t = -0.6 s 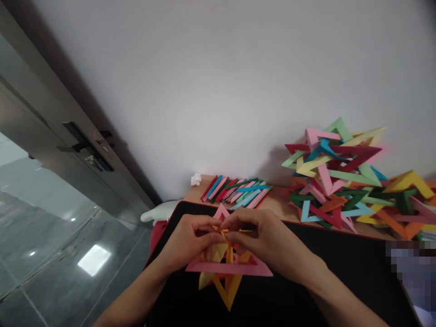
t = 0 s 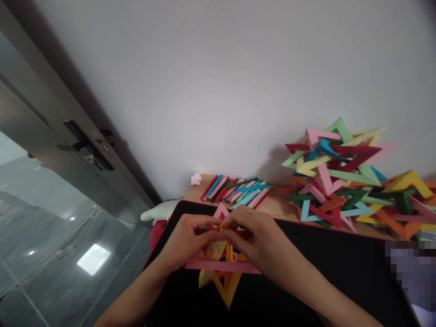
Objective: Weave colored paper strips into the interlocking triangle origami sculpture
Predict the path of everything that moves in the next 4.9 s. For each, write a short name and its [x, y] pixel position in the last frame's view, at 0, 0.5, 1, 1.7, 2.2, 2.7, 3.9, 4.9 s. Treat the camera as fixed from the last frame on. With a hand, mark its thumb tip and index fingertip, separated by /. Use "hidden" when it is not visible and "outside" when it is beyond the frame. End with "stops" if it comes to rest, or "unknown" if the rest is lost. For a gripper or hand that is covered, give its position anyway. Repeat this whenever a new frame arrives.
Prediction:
left hand: [228, 236]/[232, 230] [228, 235]/[230, 231] [227, 236]/[229, 235] [223, 234]/[228, 232] [223, 237]/[227, 232] [223, 235]/[227, 239] [228, 249]/[225, 216] [220, 244]/[224, 223]
right hand: [227, 229]/[224, 237] [230, 235]/[220, 232] [227, 237]/[227, 238] [226, 234]/[226, 238] [227, 232]/[225, 239] [222, 237]/[210, 230] [226, 240]/[220, 245] [226, 236]/[224, 246]

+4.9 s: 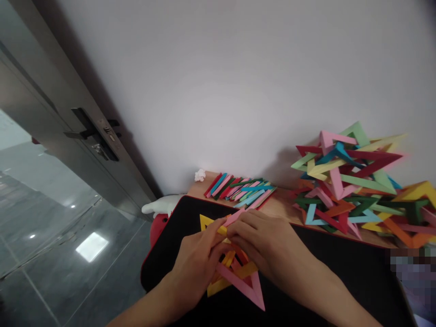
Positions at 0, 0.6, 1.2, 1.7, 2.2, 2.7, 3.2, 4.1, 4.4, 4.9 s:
pink, yellow and orange interlocking triangle origami: [233, 261] [238, 247] [242, 246] [225, 247] [218, 222] [233, 230] [246, 252] [225, 248] [217, 260] [220, 268]
left hand: [226, 239]/[230, 219] [198, 238]/[198, 233] [204, 240]/[208, 246] [204, 229]/[200, 234] unknown
right hand: [234, 232]/[230, 241] [253, 221]/[250, 229] [260, 227]/[262, 238] [251, 213]/[241, 210] [259, 206]/[254, 196] [271, 223]/[253, 216] unknown

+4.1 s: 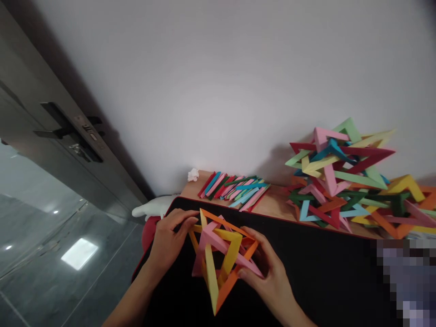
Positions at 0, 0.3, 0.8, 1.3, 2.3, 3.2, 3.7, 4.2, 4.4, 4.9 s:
pink, yellow and orange interlocking triangle origami: [222, 254] [215, 268] [218, 278] [220, 253] [226, 238] [227, 239] [232, 242] [234, 242] [232, 242] [227, 241]
left hand: [196, 217]/[202, 213] [206, 221]/[209, 211] [213, 253]/[217, 230] [223, 238]/[230, 212] [230, 212]/[233, 203] [225, 217]/[227, 215] [238, 217]/[232, 226] [241, 219]/[237, 233] [235, 218]/[229, 230] [226, 216]/[220, 225]
right hand: [237, 269]/[244, 231] [246, 285]/[246, 252] [231, 259]/[220, 243] [231, 231]/[220, 221] [234, 214]/[225, 202] [241, 196]/[239, 222] [241, 196]/[237, 217] [239, 198]/[239, 220] [237, 201]/[242, 224] [235, 214]/[232, 209]

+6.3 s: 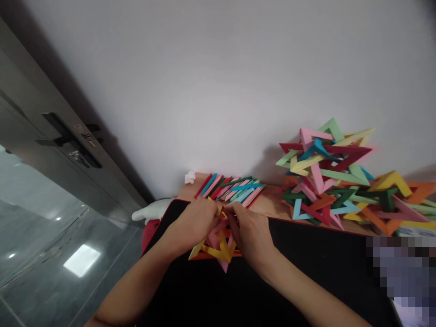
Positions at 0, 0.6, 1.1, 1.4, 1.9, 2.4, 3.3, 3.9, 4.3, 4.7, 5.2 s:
right hand: [231, 212]/[227, 215] [230, 209]/[227, 219] [230, 212]/[226, 212] [227, 212]/[224, 211] [228, 213]/[223, 212] [226, 212]/[225, 210] [220, 215]/[219, 210] [218, 215]/[219, 211] [220, 215]/[220, 213] [219, 213]/[221, 212] [219, 212]/[218, 210]

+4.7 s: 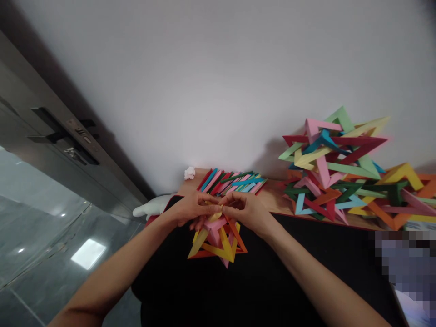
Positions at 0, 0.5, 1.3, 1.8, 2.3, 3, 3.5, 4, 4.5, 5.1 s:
right hand: [219, 210]/[221, 209] [219, 209]/[218, 206] [222, 210]/[218, 208] [219, 215]/[219, 212] [218, 214]/[218, 210] [219, 222]/[224, 222] [221, 218]/[214, 206] [221, 216]/[214, 208] [218, 213]/[213, 208] [217, 213]/[213, 208]

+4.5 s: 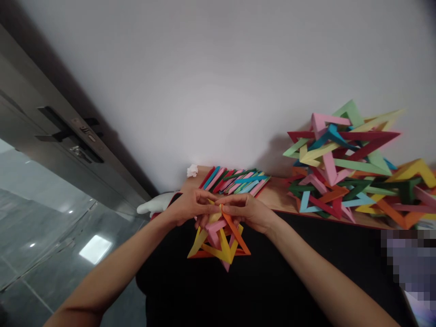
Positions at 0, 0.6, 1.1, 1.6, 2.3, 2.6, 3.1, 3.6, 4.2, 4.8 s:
left hand: [224, 210]/[227, 205] [222, 209]/[226, 206] [222, 211]/[226, 206] [223, 211]/[227, 209] [223, 219]/[225, 218] [223, 218]/[226, 212] [221, 217]/[227, 205] [223, 210]/[235, 210] [226, 210]/[228, 210] [226, 215]/[228, 215]
right hand: [221, 210]/[215, 205] [220, 209]/[215, 205] [223, 208]/[216, 205] [221, 207]/[217, 206] [224, 210]/[219, 210] [222, 210]/[219, 212] [226, 211]/[219, 209] [231, 219]/[225, 211] [232, 215]/[225, 214] [232, 216]/[222, 223]

